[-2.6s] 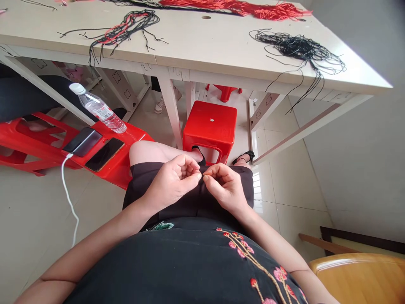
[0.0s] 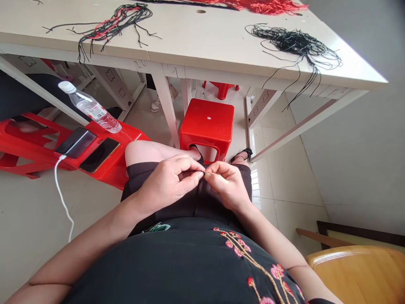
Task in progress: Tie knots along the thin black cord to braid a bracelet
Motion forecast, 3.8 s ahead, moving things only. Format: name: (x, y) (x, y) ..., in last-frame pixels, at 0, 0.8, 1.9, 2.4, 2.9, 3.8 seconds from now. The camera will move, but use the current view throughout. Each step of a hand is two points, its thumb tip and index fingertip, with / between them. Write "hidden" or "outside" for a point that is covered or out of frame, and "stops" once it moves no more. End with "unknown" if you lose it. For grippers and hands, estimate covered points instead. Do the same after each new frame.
left hand: (200, 173)/(204, 173) (197, 178)/(198, 180) (200, 177)/(201, 173) (202, 174)/(202, 169) (201, 173)/(204, 169) (196, 172)/(196, 178)

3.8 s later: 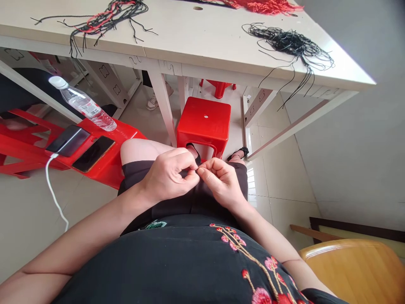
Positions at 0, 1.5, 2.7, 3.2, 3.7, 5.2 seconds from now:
thin black cord: (196, 169) (198, 164) (177, 183) (176, 189) (178, 183) (185, 174)
left hand: (192, 170)/(193, 175) (195, 168)/(206, 155) (169, 188)/(179, 185) (171, 192)/(181, 186) (173, 188)/(179, 186) (181, 175)/(182, 176)
right hand: (197, 169)/(201, 175) (201, 166)/(205, 174) (175, 185)/(180, 189) unknown

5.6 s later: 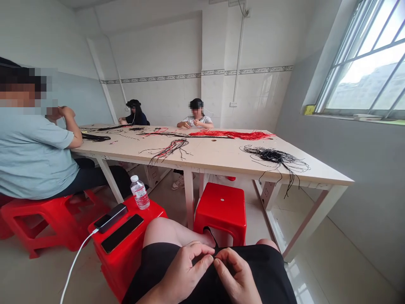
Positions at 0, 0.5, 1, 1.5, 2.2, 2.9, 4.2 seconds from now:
thin black cord: (215, 256) (212, 260) (210, 259) (226, 240) (223, 242) (221, 247) (224, 249)
left hand: (211, 256)/(215, 257) (209, 260)/(214, 263) (207, 253)/(204, 265) (197, 226)/(195, 233) (219, 245)/(218, 240) (217, 246)/(219, 250) (219, 249)/(222, 252)
right hand: (215, 258)/(216, 269) (212, 260)/(211, 271) (210, 264)/(213, 278) (261, 248)/(261, 254) (224, 244)/(224, 251) (223, 248)/(224, 251) (226, 253)/(223, 257)

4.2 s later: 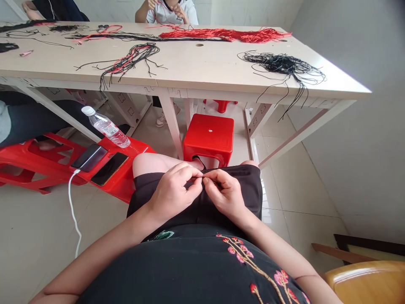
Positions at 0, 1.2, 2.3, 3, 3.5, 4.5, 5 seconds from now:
thin black cord: (203, 177) (200, 167) (182, 156) (174, 151) (197, 166) (196, 172) (191, 157)
left hand: (198, 178)/(202, 179) (173, 164)/(176, 156) (120, 144)/(109, 133) (45, 146)/(21, 130) unknown
right hand: (205, 180)/(203, 183) (218, 169)/(218, 175) (234, 161)/(235, 167) (249, 154)/(249, 161) (222, 156)/(223, 163) (208, 170)/(211, 177) (223, 155)/(225, 161)

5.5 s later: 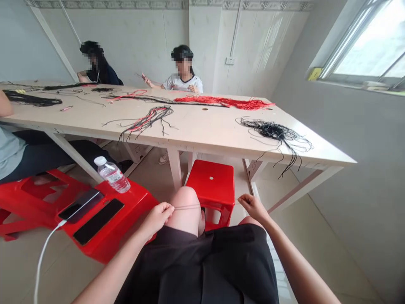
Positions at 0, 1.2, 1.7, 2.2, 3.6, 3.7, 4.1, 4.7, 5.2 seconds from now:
thin black cord: (199, 205) hidden (194, 206) (186, 215) (194, 224) (194, 223) (210, 217) (215, 222) (206, 226)

